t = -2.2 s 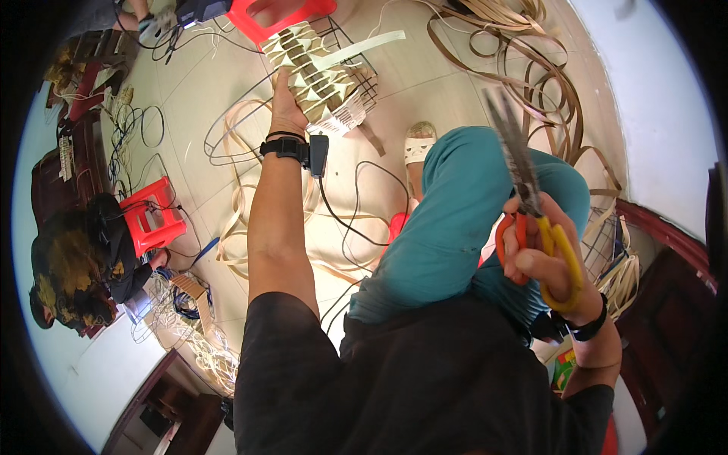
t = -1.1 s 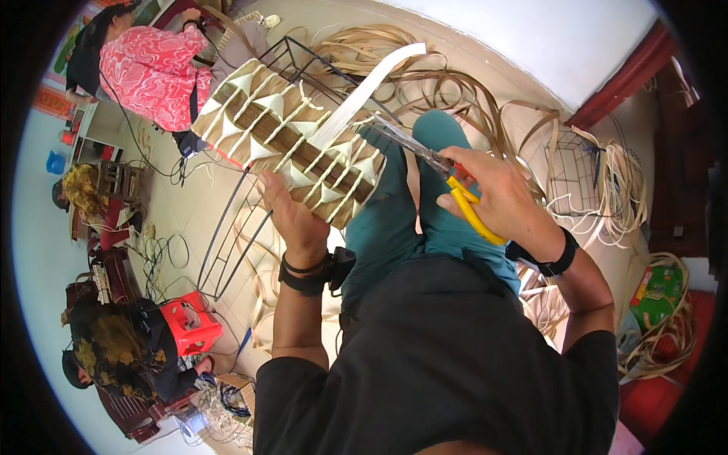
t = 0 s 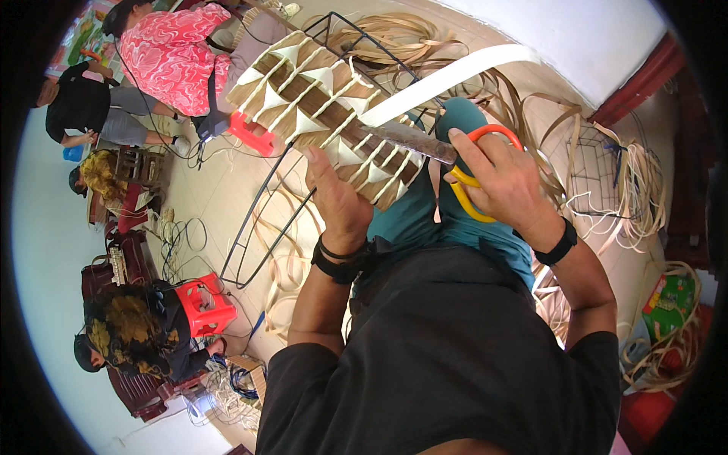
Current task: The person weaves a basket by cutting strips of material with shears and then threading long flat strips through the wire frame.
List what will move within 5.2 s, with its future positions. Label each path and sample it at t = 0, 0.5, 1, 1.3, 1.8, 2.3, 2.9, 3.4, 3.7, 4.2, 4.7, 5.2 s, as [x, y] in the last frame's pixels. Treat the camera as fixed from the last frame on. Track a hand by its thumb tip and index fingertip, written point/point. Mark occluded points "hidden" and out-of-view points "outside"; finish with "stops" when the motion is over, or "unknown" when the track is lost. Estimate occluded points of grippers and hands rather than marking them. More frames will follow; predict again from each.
shears with yellow and orange handles: [448, 156] [455, 150] [449, 149] [440, 138] [429, 133] [418, 129] [419, 131] [452, 122] [475, 146] [456, 170] [436, 193] [429, 199]
partly woven wire-frame basket: [328, 123] [333, 114] [330, 120] [322, 118] [314, 119] [313, 116] [316, 118] [314, 121] [315, 128] [315, 130] [310, 130] [309, 133]
short white strip: [444, 77] [443, 66] [445, 69] [426, 59] [412, 50] [408, 51] [415, 50] [382, 65] [442, 154] hidden hidden hidden
left hand: [307, 147]/[334, 119] [316, 137]/[346, 111] [312, 143]/[341, 115] [310, 141]/[339, 112] [295, 145]/[327, 117] [298, 141]/[329, 112] [297, 142]/[327, 112] [289, 143]/[315, 110] [285, 150]/[307, 115] [286, 152]/[309, 118] [279, 164]/[301, 123] [275, 170]/[307, 125]
right hand: [457, 178]/[457, 136] [464, 171]/[462, 130] [464, 165]/[458, 128] [463, 154]/[454, 119] [456, 142]/[440, 112] [440, 144]/[427, 107] [441, 146]/[427, 110] [443, 151]/[450, 106] [465, 181]/[468, 141] [458, 207]/[457, 158] [445, 235]/[440, 182] [436, 239]/[432, 190]

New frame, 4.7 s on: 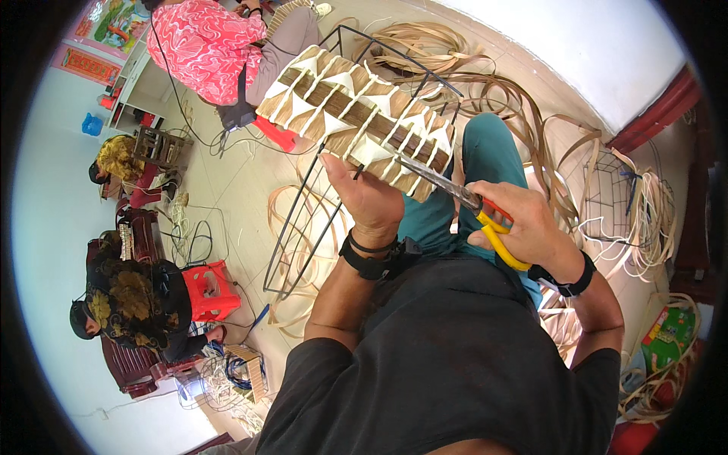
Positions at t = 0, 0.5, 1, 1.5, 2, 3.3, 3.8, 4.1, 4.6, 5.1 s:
shears with yellow and orange handles: [470, 200] [463, 205] [466, 219] [501, 190] [513, 166] [519, 307] [525, 292] [542, 255] [560, 178] [566, 143]
partly woven wire-frame basket: [355, 125] [355, 128] [360, 124] [347, 132] [343, 135] [385, 59] [472, 122] [469, 129] [462, 162] [440, 167]
left hand: [322, 153]/[346, 117] [317, 159]/[352, 120] [356, 151]/[370, 124] [355, 146]/[340, 125] [319, 139]/[320, 123] [337, 49]/[342, 42] [448, 99]/[446, 99] [450, 123]/[448, 127] [441, 185]/[439, 189] [430, 210]/[427, 215]
right hand: [473, 241]/[475, 190] [466, 245]/[467, 196] [466, 263]/[468, 210] [497, 226]/[499, 187] [508, 194]/[512, 166] [515, 306]/[518, 307] [516, 293]/[524, 289] [531, 258]/[540, 248] [555, 180]/[559, 181] [567, 150]/[572, 145]

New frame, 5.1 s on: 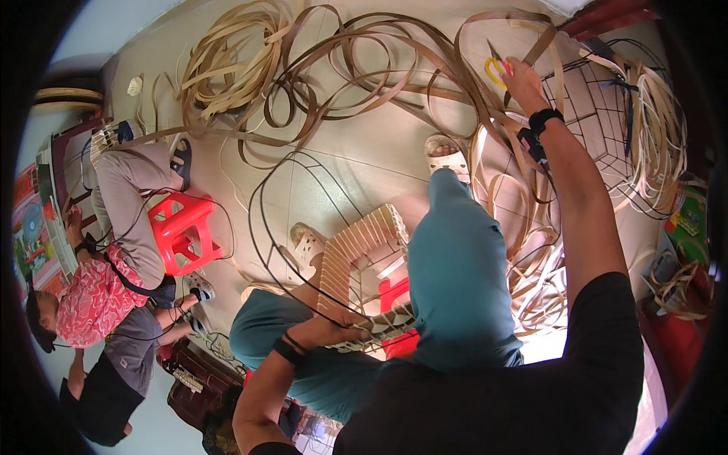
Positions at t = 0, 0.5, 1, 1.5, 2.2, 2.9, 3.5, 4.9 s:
shears with yellow and orange handles: [499, 66] [485, 79] stops
long flat brown strip: hidden hidden [477, 107] [463, 172] hidden outside [350, 392] [307, 420]
left hand: [367, 334]/[368, 330] [352, 333]/[356, 299] [259, 275]/[297, 261] [275, 276]/[295, 280] [313, 324]/[334, 316] outside [123, 406]/[114, 397] [163, 420]/[157, 406]
right hand: [504, 74]/[508, 61] [504, 145]/[505, 132] [481, 161]/[484, 152] [492, 219]/[489, 217] unknown

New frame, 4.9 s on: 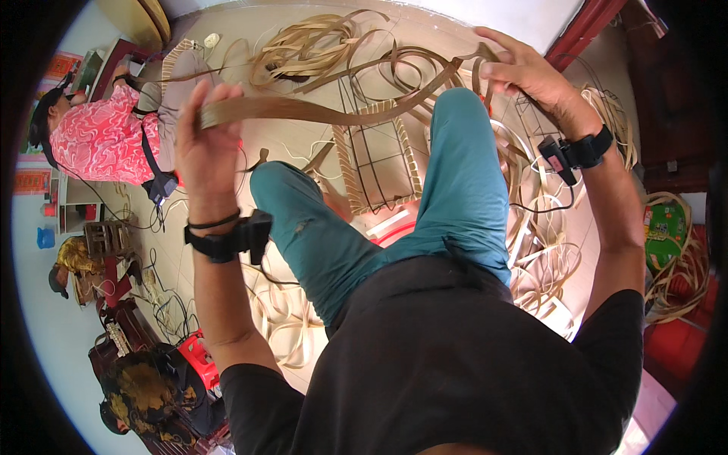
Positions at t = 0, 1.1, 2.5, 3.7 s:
long flat brown strip: [347, 117] [369, 143] [476, 152] [442, 24]
left hand: [181, 109]/[205, 84] [112, 220]/[113, 217] outside [388, 63]/[387, 64]
right hand: [486, 69]/[474, 40] [632, 124]/[631, 131] [604, 64]/[589, 62] [465, 68]/[432, 33]

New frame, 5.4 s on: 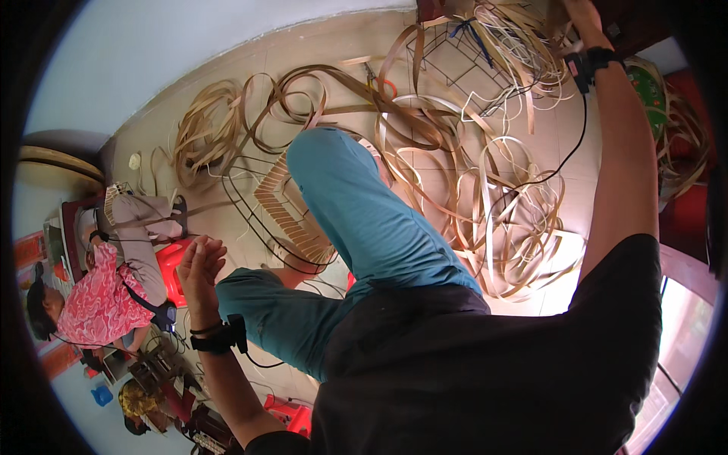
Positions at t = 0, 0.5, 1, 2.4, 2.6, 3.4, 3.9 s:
long flat brown strip: hidden [403, 110] [407, 118] [348, 216] [317, 236] outside [517, 18]
left hand: [199, 245]/[205, 236] [249, 254]/[249, 246] [245, 257]/[247, 246] [85, 323]/[86, 320] [94, 318]/[93, 312] [133, 92]/[160, 74] [150, 242]/[163, 229]
right hand: [558, 5]/[563, 6] [423, 136]/[415, 106] [414, 146]/[414, 137] [415, 206]/[407, 199] [444, 184]/[442, 184] unknown

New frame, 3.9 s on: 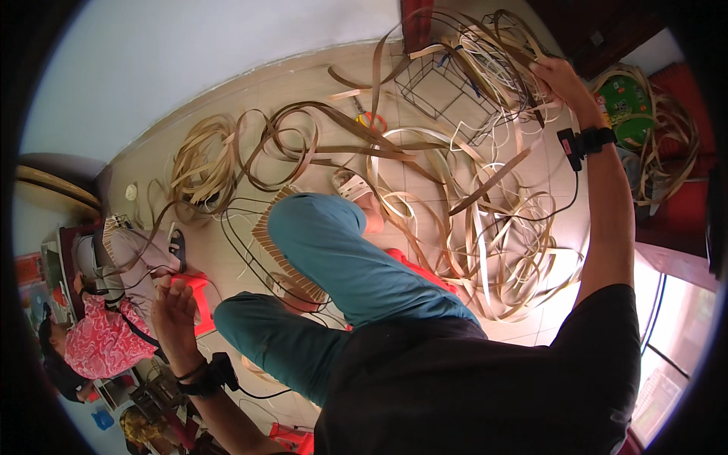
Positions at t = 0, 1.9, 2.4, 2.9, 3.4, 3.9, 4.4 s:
long flat brown strip: hidden [192, 12] [505, 57] hidden hidden hidden hidden
long flat brown strip: hidden hidden hidden hidden [371, 140] [352, 133] [354, 76]
left hand: [156, 289]/[168, 276] [86, 185]/[105, 161] [142, 327]/[147, 312] [202, 319]/[206, 311] [211, 345]/[214, 339] [211, 347]/[213, 342] [207, 310]/[212, 298]

